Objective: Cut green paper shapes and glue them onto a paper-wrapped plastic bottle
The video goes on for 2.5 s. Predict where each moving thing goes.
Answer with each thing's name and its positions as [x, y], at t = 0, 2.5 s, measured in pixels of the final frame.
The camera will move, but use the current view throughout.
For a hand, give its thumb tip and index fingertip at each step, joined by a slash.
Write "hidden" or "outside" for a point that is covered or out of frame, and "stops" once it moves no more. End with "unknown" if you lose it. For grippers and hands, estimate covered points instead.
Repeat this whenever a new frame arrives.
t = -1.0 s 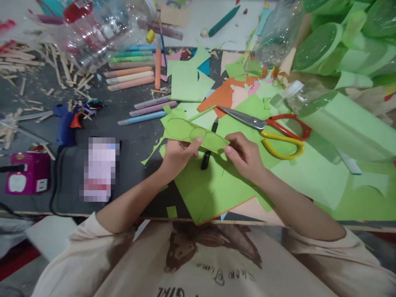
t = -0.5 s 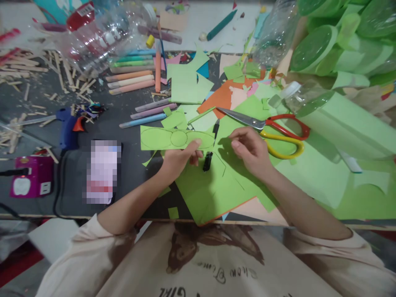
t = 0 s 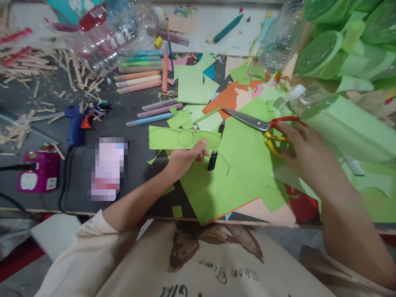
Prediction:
scissors with red and yellow handles: [268, 128] [246, 179]
left hand: [209, 140]/[199, 161] [207, 142]/[215, 157]
right hand: [286, 147]/[277, 125] [255, 195]/[230, 187]

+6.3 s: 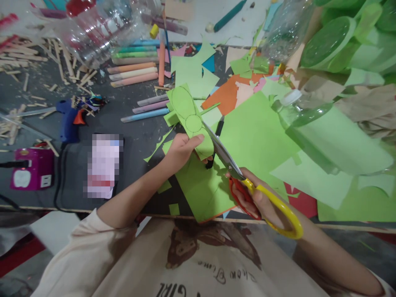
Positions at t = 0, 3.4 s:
green paper strip with drawn propeller shape: [193, 124] [205, 139]
left hand: [213, 135]/[204, 158] [219, 146]/[208, 161]

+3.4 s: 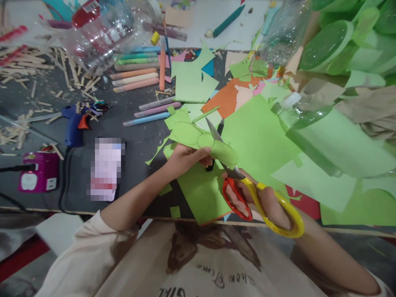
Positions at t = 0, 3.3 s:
green paper strip with drawn propeller shape: [205, 142] [204, 150]
scissors with red and yellow handles: [240, 174] [243, 183]
left hand: [219, 150]/[209, 164] [215, 147]/[200, 156]
right hand: [269, 188]/[222, 183] [263, 204]/[223, 183]

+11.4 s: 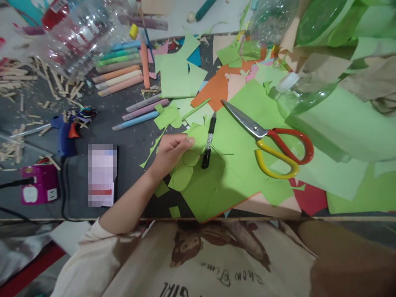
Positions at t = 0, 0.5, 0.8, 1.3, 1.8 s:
green paper strip with drawn propeller shape: [190, 158] [190, 157] [190, 157] [217, 155] [196, 131]
left hand: [201, 136]/[189, 158] [201, 136]/[188, 159] [201, 136]/[184, 159] [213, 170]/[203, 172] [209, 144]/[199, 150]

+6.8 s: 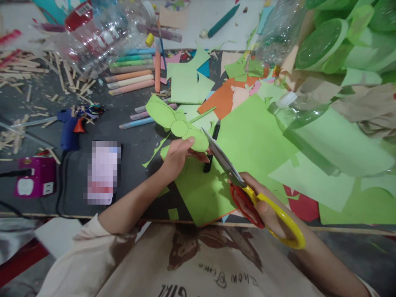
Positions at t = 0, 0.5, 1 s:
green paper strip with drawn propeller shape: [179, 128] [184, 124] [191, 128]
left hand: [200, 137]/[208, 152] [200, 135]/[203, 149] [209, 141]/[205, 159]

